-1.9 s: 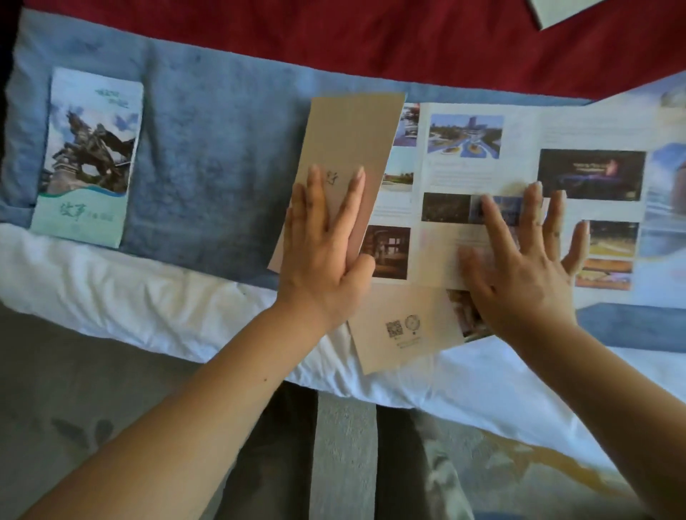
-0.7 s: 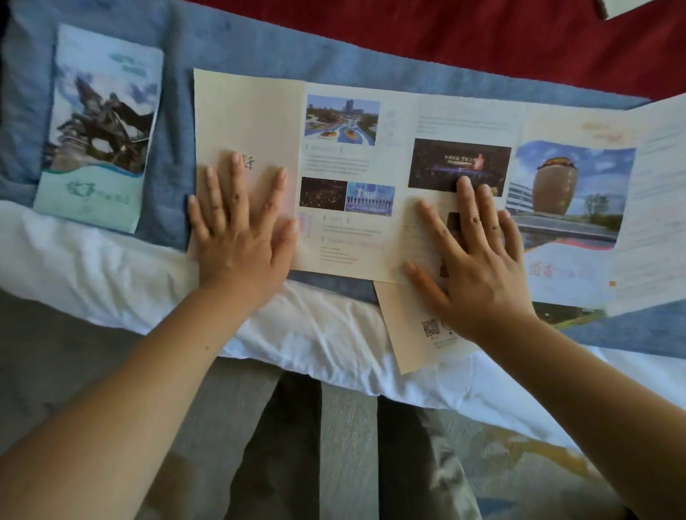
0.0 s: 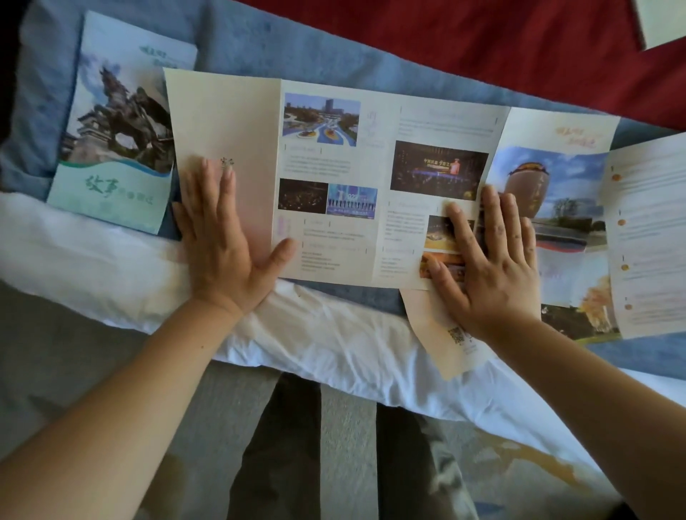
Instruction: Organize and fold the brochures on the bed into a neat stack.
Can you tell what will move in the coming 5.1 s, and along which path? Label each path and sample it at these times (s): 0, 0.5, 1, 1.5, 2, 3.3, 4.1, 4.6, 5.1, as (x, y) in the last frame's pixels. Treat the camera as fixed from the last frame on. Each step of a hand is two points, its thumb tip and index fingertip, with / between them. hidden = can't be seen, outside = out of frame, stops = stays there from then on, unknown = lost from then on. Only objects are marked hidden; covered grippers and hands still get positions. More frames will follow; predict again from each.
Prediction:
folding brochure with brown jar cover: (386, 189) (438, 203) (506, 205) (566, 216) (562, 211) (381, 164) (380, 163) (286, 172) (282, 166)
left hand: (292, 232)/(224, 167) (319, 218)/(255, 152) (418, 246)/(358, 163) (484, 240)/(464, 176) (490, 248)/(470, 192) (395, 166)/(349, 102) (394, 144)/(401, 63) (289, 169)/(254, 92) (309, 186)/(303, 137)
right hand: (437, 258)/(463, 202) (437, 258)/(461, 204) (437, 258)/(463, 202) (528, 254)/(551, 203) (524, 251)/(550, 203) (447, 183)/(460, 127) (396, 170)/(403, 114) (330, 183)/(340, 130) (317, 187)/(333, 137)

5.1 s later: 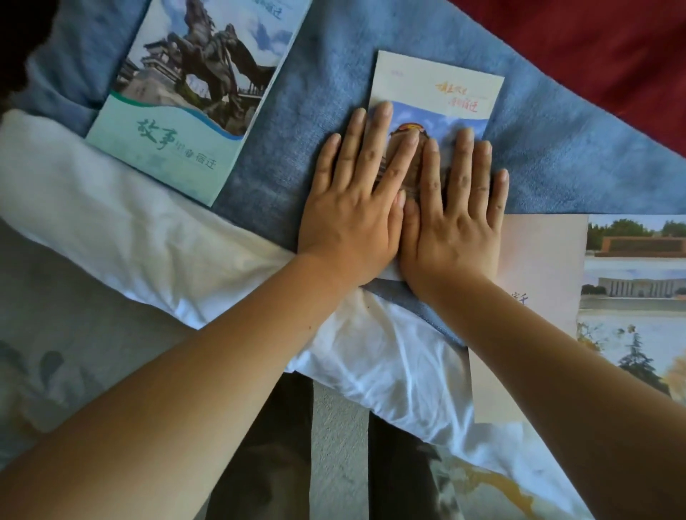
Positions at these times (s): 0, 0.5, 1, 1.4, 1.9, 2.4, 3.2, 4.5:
folding brochure with brown jar cover: (413, 169) (294, 108) (190, 65) (193, 65) (222, 71) (222, 72) (201, 76) (201, 76)
folding brochure with red monument cover: (627, 311) (627, 311) (627, 311) (627, 311) (627, 311) (627, 311) (627, 311) (511, 249)
left hand: (400, 190)/(408, 133) (259, 74)/(297, 66) (158, 61)/(188, 45) (206, 140)/(175, 61) (236, 157)/(200, 61) (215, 129)/(204, 62) (523, 311)/(511, 240) (416, 221)/(422, 143)
right hand: (408, 193)/(437, 141) (301, 156)/(318, 88) (186, 129)/(214, 62) (232, 119)/(216, 25) (256, 132)/(247, 42) (228, 92)/(256, 41) (589, 283)/(596, 228) (550, 276)/(592, 223)

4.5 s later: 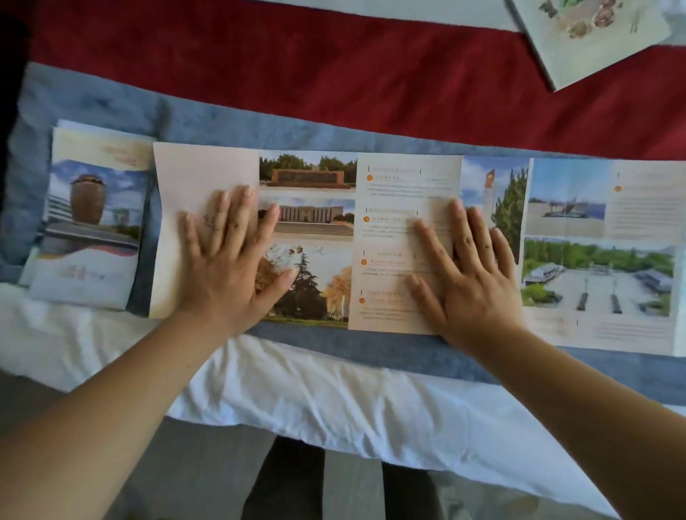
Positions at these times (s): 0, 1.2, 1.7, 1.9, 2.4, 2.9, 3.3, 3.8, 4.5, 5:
folding brochure with red monument cover: (461, 247) (465, 230) (502, 235) (515, 241) (495, 239) (381, 224) (357, 219) (364, 214) (384, 223) (405, 224)
left hand: (289, 266)/(272, 206) (283, 252)/(237, 192) (404, 272)/(378, 192) (451, 269)/(431, 199) (455, 261)/(424, 206) (298, 249)/(270, 197) (250, 248)/(217, 201) (244, 243)/(195, 189) (283, 257)/(232, 207) (321, 271)/(287, 197)
right hand: (416, 274)/(432, 219) (407, 274)/(428, 215) (482, 270)/(489, 218) (534, 280)/(553, 230) (552, 298)/(584, 246) (448, 295)/(461, 239) (422, 280)/(444, 223) (430, 276)/(441, 223) (329, 306)/(337, 250) (378, 312)/(380, 250)

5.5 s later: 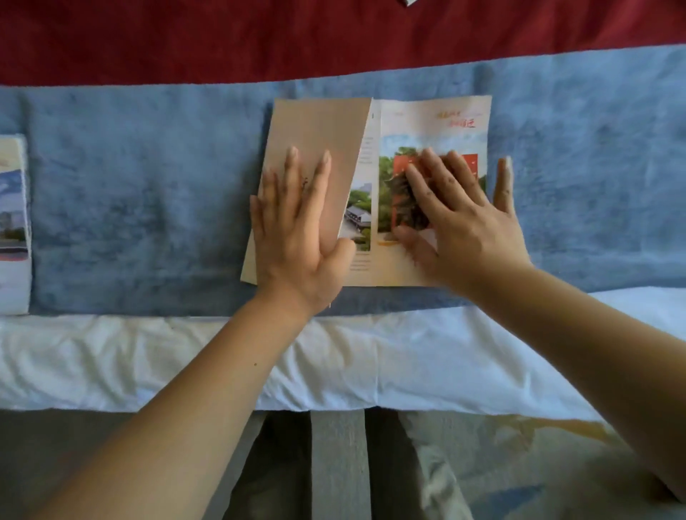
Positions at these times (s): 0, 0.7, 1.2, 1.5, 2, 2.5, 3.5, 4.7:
folding brochure with red monument cover: (373, 193) (375, 196) (388, 189) (378, 189) (250, 190) (258, 196) (133, 176) (126, 220)
left hand: (342, 239)/(318, 153) (386, 201)/(357, 153) (402, 205)/(354, 152) (355, 217)/(294, 154) (163, 240)/(120, 178) (181, 241)/(160, 201) (5, 239)/outside (54, 281)/outside
right hand: (401, 222)/(414, 161) (412, 220)/(433, 163) (410, 220)/(430, 163) (351, 226)/(359, 168) (202, 249)/(199, 197) (198, 244)/(199, 193) (38, 244)/(32, 189) (56, 245)/(22, 176)

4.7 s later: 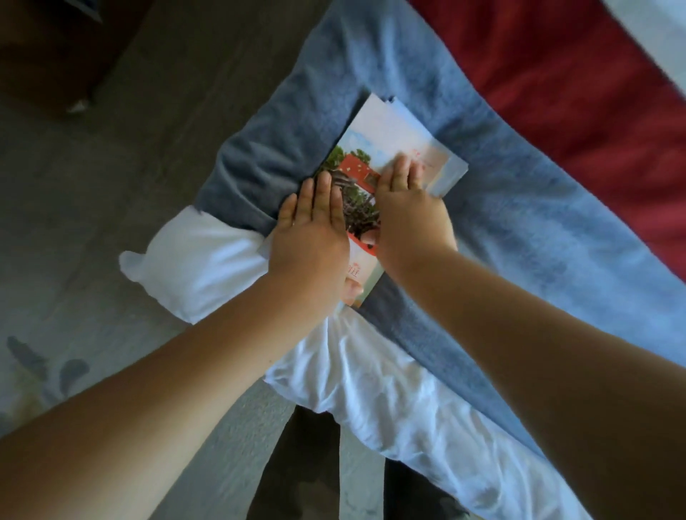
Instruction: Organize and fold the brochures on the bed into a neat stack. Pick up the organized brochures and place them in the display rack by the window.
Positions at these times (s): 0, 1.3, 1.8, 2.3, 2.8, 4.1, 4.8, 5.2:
folding brochure with red monument cover: (364, 198) (272, 140) stops
white and blue brochure sleeve: hidden outside outside outside outside (624, 292) (620, 306) (599, 301)
left hand: (351, 273)/(330, 180) (684, 367)/(676, 296) outside outside outside (551, 373)/(607, 370) (662, 353)/(673, 299) (664, 352)/(683, 321)
right hand: (364, 233)/(393, 152) outside outside outside outside (656, 446)/outside (647, 439)/outside (645, 434)/outside

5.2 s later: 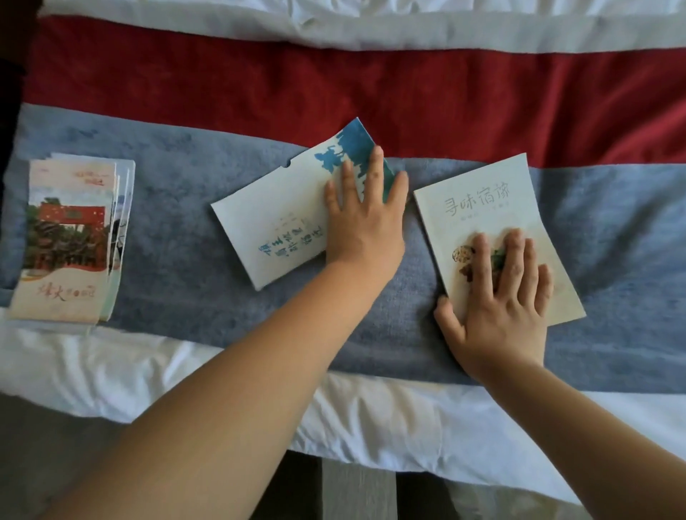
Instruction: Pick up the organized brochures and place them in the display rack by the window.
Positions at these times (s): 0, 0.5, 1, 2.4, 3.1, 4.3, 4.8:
white and blue brochure sleeve: (305, 204) (308, 215) (283, 197) (342, 209) (343, 212) hidden hidden
cream booklet with food illustrations: (498, 247) (502, 250) (498, 249) (451, 264) (435, 240) hidden hidden
left hand: (394, 210)/(395, 176) (294, 311)/(311, 318) (335, 267)/(301, 214) (369, 277)/(350, 226) (373, 279)/(343, 225) unknown
right hand: (446, 293)/(493, 234) (447, 295)/(494, 235) (452, 283)/(479, 230) (487, 317)/(485, 273) (444, 302)/(451, 272) unknown

